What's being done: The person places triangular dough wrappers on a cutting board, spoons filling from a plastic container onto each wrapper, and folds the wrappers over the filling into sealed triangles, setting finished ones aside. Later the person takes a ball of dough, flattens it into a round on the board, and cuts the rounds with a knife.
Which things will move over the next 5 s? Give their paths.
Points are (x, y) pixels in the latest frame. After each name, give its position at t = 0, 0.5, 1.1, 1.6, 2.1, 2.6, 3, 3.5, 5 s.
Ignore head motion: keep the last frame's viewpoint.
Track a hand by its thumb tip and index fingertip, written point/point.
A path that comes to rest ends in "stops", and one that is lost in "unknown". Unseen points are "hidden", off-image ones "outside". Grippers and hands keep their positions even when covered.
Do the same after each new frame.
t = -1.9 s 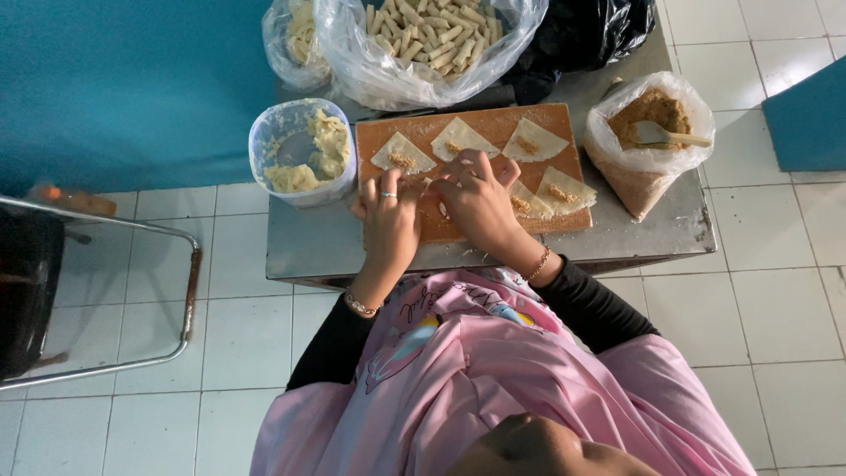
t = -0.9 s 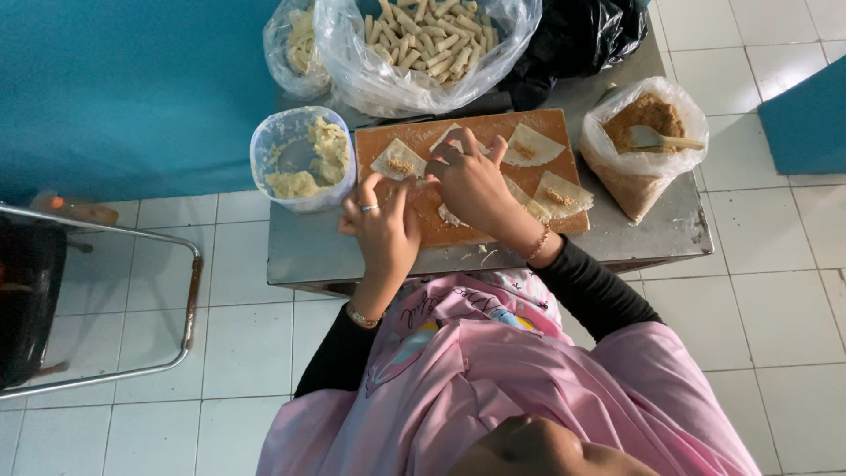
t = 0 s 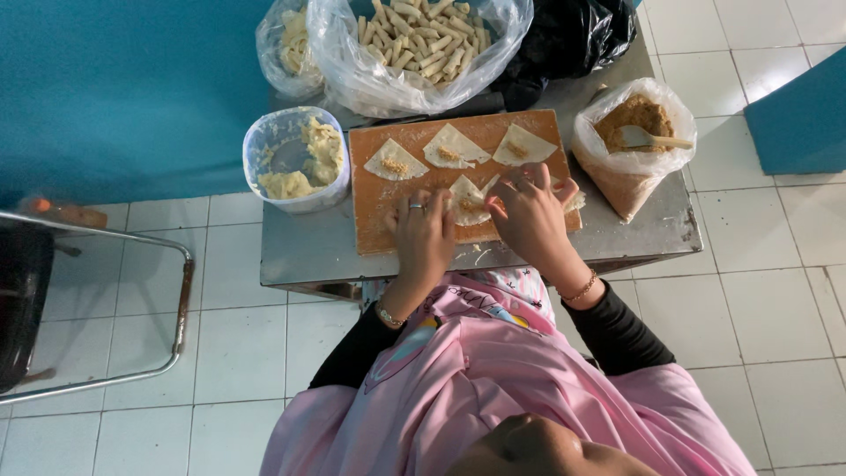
triangular dough wrapper with filling: (468, 201) (472, 200) (468, 201) (472, 199) (463, 194) (463, 191) (463, 191) (461, 189) (449, 168)
left hand: (450, 213)/(446, 197) (463, 208)/(466, 189) (473, 225)/(473, 204) (470, 209)/(467, 205) (461, 214)/(460, 203) (461, 204)/(456, 199) (461, 204)/(455, 203) (453, 203)/(455, 201) (424, 186)/(432, 167)
right hand: (489, 207)/(492, 203) (484, 205)/(487, 183) (481, 220)/(478, 184) (482, 223)/(479, 186) (478, 210)/(473, 205) (475, 206)/(474, 201) (466, 206)/(467, 198) (468, 205)/(467, 195) (465, 176)/(459, 161)

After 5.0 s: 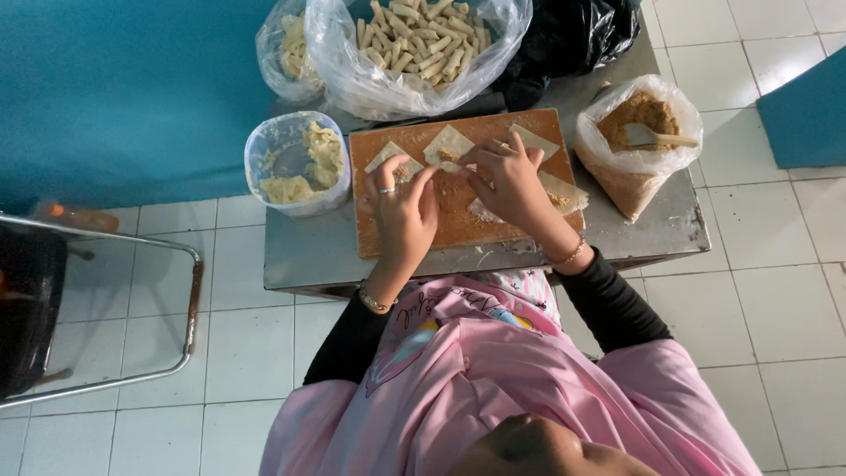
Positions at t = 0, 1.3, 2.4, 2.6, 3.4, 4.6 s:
triangular dough wrapper with filling: (484, 210) (484, 210) (502, 200) (502, 198) (502, 190) (497, 188)
left hand: (427, 187)/(434, 168) (485, 215)/(468, 208) (496, 228)/(505, 205) (494, 216)/(493, 209) (493, 208)/(493, 202) (485, 210)/(498, 191)
right hand: (468, 176)/(462, 161) (532, 201)/(539, 192) (506, 223)/(509, 181) (510, 228)/(510, 182) (510, 210)/(508, 201) (506, 204)/(506, 195)

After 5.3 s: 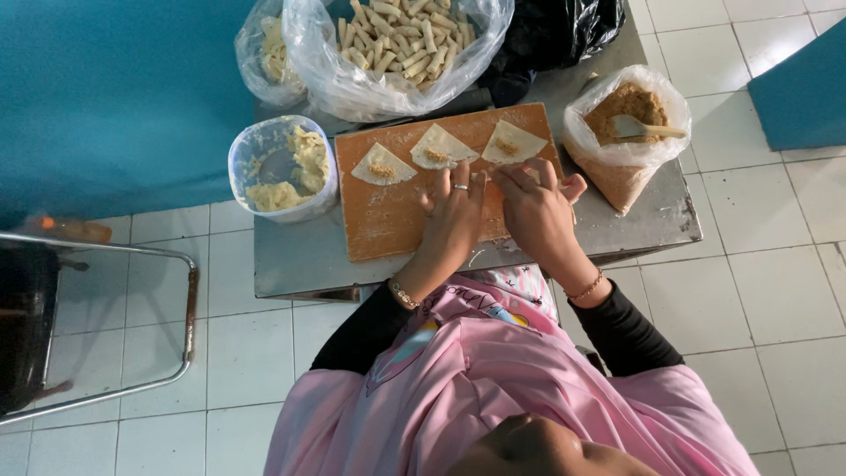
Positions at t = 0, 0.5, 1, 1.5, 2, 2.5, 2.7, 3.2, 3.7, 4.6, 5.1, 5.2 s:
triangular dough wrapper with filling: (485, 177) (480, 168) (468, 194) hidden hidden hidden hidden hidden hidden hidden hidden hidden
colorful cartoon water bottle: hidden hidden hidden hidden hidden hidden hidden hidden hidden (820, 115) (655, 6) (655, 5)
left hand: (472, 209)/(478, 173) (454, 202)/(457, 174) (417, 211)/(420, 193) (428, 217)/(436, 201) (442, 216)/(441, 198) (465, 213)/(445, 178) (461, 212)/(443, 179) (455, 223)/(439, 190) stops
right hand: (509, 200)/(492, 170) (497, 179)/(487, 161) (477, 187)/(479, 181) (484, 130)/(482, 73) (601, 206)/(597, 198) (473, 252)/(469, 244) (474, 230)/(472, 220) (462, 238)/(463, 221) (474, 254)/(473, 232) (783, 138)/(785, 103) outside outside

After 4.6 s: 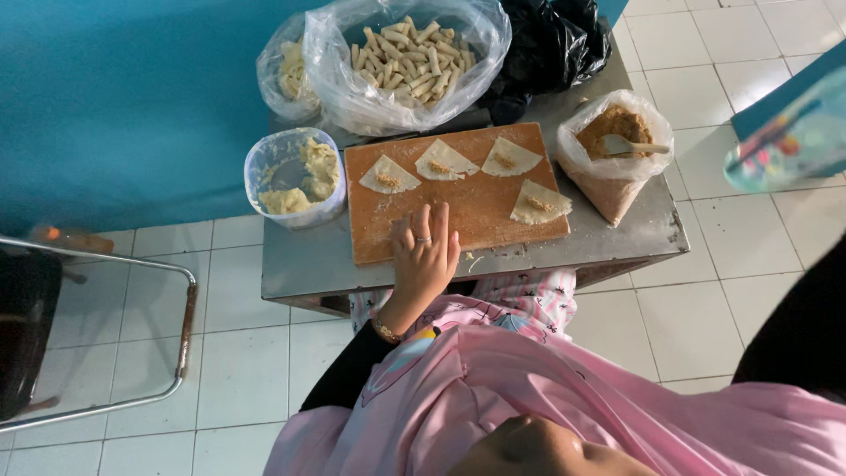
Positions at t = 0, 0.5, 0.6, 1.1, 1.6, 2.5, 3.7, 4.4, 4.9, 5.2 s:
triangular dough wrapper with filling: (538, 204) (538, 204) (538, 204) (538, 204) (538, 204) (542, 205) (464, 221) (463, 220) (462, 223) (464, 216)
colorful cartoon water bottle: (791, 135) (638, 39) (638, 39) (629, 52) stops
left hand: (455, 235)/(442, 205) (455, 237)/(443, 207) (455, 237)/(443, 207) (451, 241)/(441, 212) (454, 241)/(443, 213) (519, 211)/(514, 207) (459, 220)/(454, 203) (461, 233)/(470, 213) (461, 254)/(465, 231) (460, 236)/(455, 229)
right hand: (762, 159)/(761, 128) (709, 20)/(714, 10) (708, 13)/(712, 6) (704, 56)/(695, 47) (588, 184)/(585, 172) (566, 206)/(580, 164) (483, 230)/(504, 185) (477, 231)/(494, 192) (477, 248)/(466, 201) (473, 246)/(466, 199)

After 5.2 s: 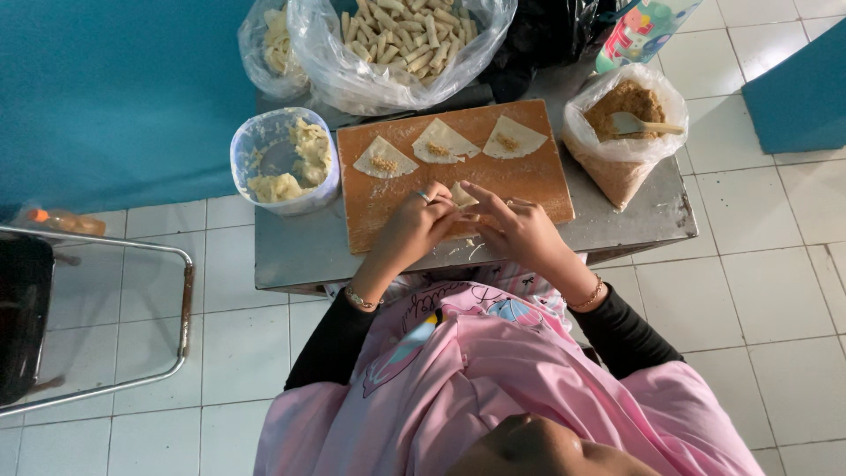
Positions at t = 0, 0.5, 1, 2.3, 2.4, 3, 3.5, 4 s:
triangular dough wrapper with filling: (464, 200) (458, 196) (459, 195) (452, 190) (450, 188) (447, 177) outside hidden
left hand: (460, 218)/(455, 211) (460, 209)/(450, 204) (460, 214)/(456, 201) (449, 214)/(450, 187) (445, 218)/(447, 186) (409, 184)/(407, 164) (358, 168)/(355, 169) (361, 173)/(365, 174)
right hand: (474, 229)/(466, 181) (469, 211)/(470, 201) (471, 223)/(465, 207) (476, 211)/(458, 186) (477, 211)/(458, 183) (457, 186)/(450, 173) (418, 137)/(417, 121) (409, 161)/(411, 154)

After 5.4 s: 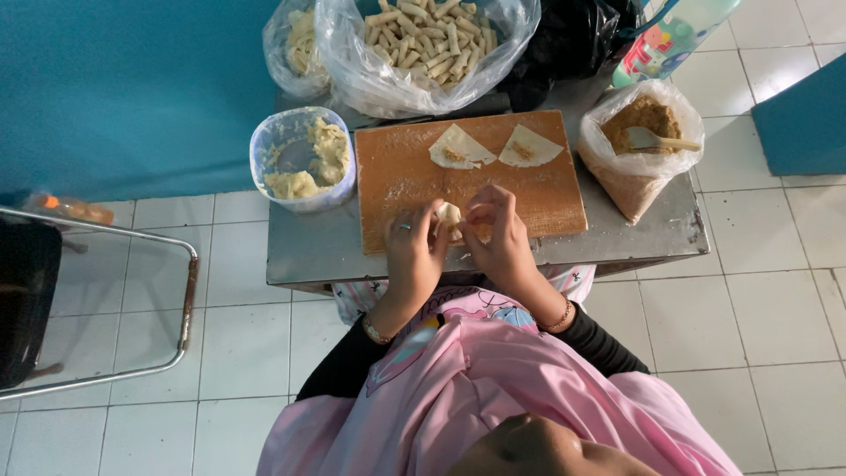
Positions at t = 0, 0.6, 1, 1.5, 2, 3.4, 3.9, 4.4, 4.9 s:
triangular dough wrapper with filling: (448, 218) (444, 212) (445, 219) (444, 215) (442, 218) (440, 215) (438, 215) (437, 210) (433, 199)
left hand: (442, 226)/(438, 202) (443, 230)/(441, 214) (442, 244)/(439, 227) (442, 224)/(437, 219) (442, 234)/(437, 229) (437, 231)/(435, 220) (442, 243)/(433, 221) (438, 233)/(425, 201) (431, 227)/(424, 194)
right hand: (462, 224)/(483, 194) (456, 230)/(468, 204) (455, 241)/(466, 206) (456, 237)/(452, 206) (459, 236)/(448, 226) (460, 233)/(447, 220) (451, 239)/(444, 218) (454, 238)/(439, 208) (457, 221)/(438, 197)

